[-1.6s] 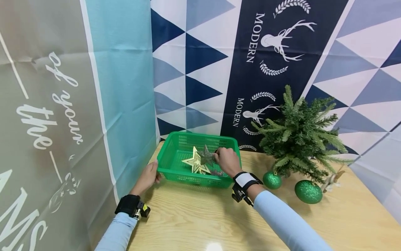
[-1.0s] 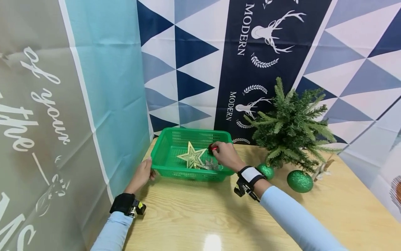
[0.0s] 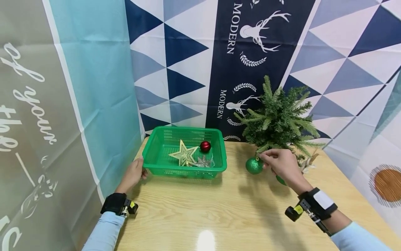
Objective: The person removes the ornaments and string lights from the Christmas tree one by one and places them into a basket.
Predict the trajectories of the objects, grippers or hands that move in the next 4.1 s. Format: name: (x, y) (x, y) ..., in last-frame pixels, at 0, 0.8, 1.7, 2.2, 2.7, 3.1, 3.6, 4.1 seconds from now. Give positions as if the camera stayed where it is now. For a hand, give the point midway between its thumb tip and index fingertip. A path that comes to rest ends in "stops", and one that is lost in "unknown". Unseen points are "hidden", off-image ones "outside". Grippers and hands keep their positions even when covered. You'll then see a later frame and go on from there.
small green glitter ball: (254, 165) (256, 159) (252, 165) (246, 162) (238, 158) (229, 154) (221, 155) (215, 156)
right hand: (267, 157) (267, 150) (266, 155) (259, 148) (249, 142) (238, 139) (230, 140) (225, 141)

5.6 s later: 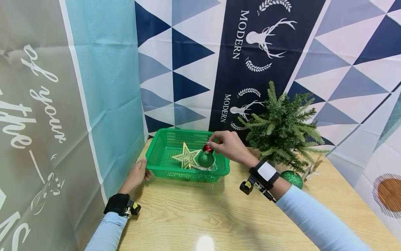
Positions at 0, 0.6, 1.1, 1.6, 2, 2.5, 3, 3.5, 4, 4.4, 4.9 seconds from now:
small green glitter ball: (206, 159) (198, 160) (190, 161) (184, 163) (181, 160) (175, 163) (172, 164) (165, 161) stops
right hand: (215, 145) (206, 146) (197, 147) (191, 148) (190, 146) (183, 151) (178, 157) (195, 160) (308, 169) stops

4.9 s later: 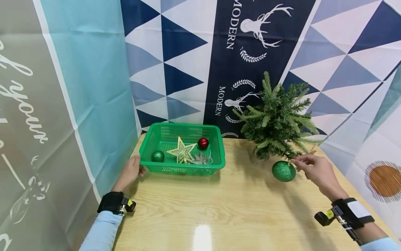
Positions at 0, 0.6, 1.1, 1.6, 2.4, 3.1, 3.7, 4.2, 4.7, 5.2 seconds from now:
large green glitter ball: (284, 171) (287, 173) (292, 170) (288, 168) (279, 170) (261, 164) (248, 160) (240, 161) (235, 160) (228, 159)
right hand: (301, 161) (305, 161) (310, 150) (309, 149) (298, 151) (279, 144) (262, 141) (253, 142) (247, 141) (239, 140)

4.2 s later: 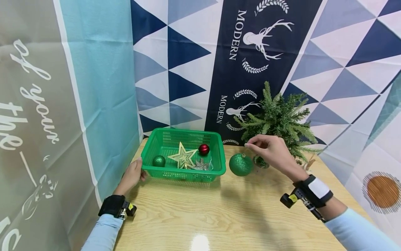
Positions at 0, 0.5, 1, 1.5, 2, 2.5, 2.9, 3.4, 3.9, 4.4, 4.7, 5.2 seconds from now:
large green glitter ball: (241, 165) (235, 164) (229, 162) (220, 160) (217, 162) (213, 161) (212, 161) (209, 161) (206, 156) stops
right hand: (254, 146) (248, 145) (240, 143) (231, 143) (227, 144) (224, 145) (223, 146) (225, 147) (232, 153) (308, 164) (329, 158) (320, 155)

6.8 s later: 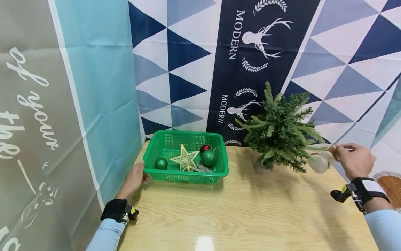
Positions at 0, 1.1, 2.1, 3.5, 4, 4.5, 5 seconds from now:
white wooden snowman ornament: (321, 160) (329, 171) (295, 176) (249, 168) (245, 165) (239, 167) (229, 166)
right hand: (347, 147) (356, 154) (316, 157) (264, 148) (259, 146) (253, 147) (239, 147)

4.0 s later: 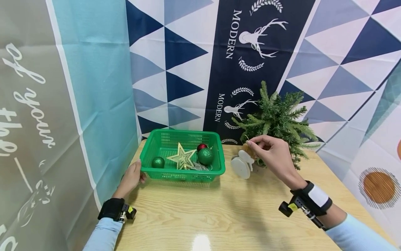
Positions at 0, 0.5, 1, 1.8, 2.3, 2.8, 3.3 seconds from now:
white wooden snowman ornament: (243, 162) (236, 163) (225, 162) (212, 160) (209, 158) (206, 156) (200, 158)
right hand: (255, 144) (249, 145) (236, 145) (221, 142) (216, 140) (212, 137) (206, 139)

